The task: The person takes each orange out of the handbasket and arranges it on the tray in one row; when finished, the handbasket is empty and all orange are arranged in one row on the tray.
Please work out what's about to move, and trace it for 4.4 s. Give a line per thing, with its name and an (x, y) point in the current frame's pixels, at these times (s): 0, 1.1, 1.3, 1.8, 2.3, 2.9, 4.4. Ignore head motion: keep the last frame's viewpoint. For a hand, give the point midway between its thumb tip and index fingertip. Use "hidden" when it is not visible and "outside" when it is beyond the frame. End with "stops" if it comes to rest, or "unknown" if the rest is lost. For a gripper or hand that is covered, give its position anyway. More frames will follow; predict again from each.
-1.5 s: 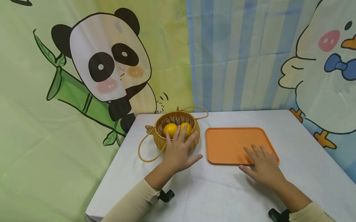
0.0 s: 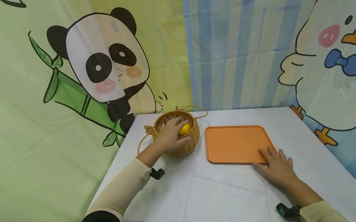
left hand: (188, 129) (185, 124) (185, 124) (186, 123) (186, 122) (186, 121) (187, 125)

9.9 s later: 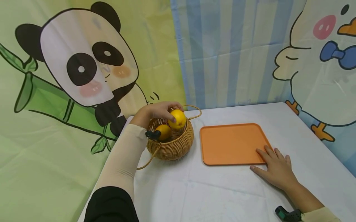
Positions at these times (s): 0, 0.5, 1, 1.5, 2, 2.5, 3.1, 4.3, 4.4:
orange: (177, 119) (186, 116) (196, 115) (207, 115) (217, 122) (222, 127) (222, 130) stops
left hand: (179, 117) (187, 113) (196, 113) (206, 113) (217, 120) (223, 125) (224, 128) (224, 131) (224, 130)

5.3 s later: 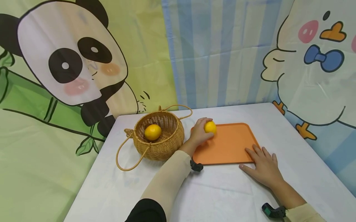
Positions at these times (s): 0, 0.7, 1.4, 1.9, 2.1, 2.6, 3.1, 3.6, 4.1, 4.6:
orange: (209, 129) (220, 128) (232, 127) (238, 128) (239, 127) (240, 126) (243, 126) stops
left hand: (212, 127) (223, 127) (234, 126) (240, 126) (241, 126) stops

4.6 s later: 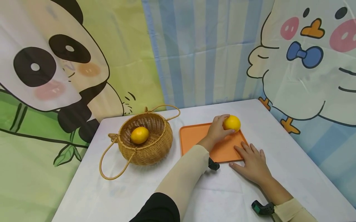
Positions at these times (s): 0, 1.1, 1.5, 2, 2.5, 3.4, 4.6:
left hand: (232, 123) (228, 112) (225, 108) (217, 107) (204, 102) (168, 108) (151, 125)

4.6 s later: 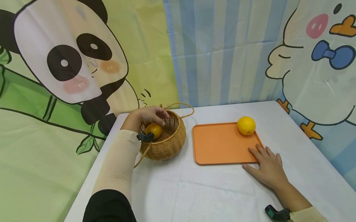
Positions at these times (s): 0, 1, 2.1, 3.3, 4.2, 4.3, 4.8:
orange: (154, 130) (156, 131) (159, 131) (166, 124) (170, 115) (171, 113) (177, 107)
left hand: (166, 121) (161, 131) (162, 132) (167, 123) (171, 113) (172, 112) (177, 106)

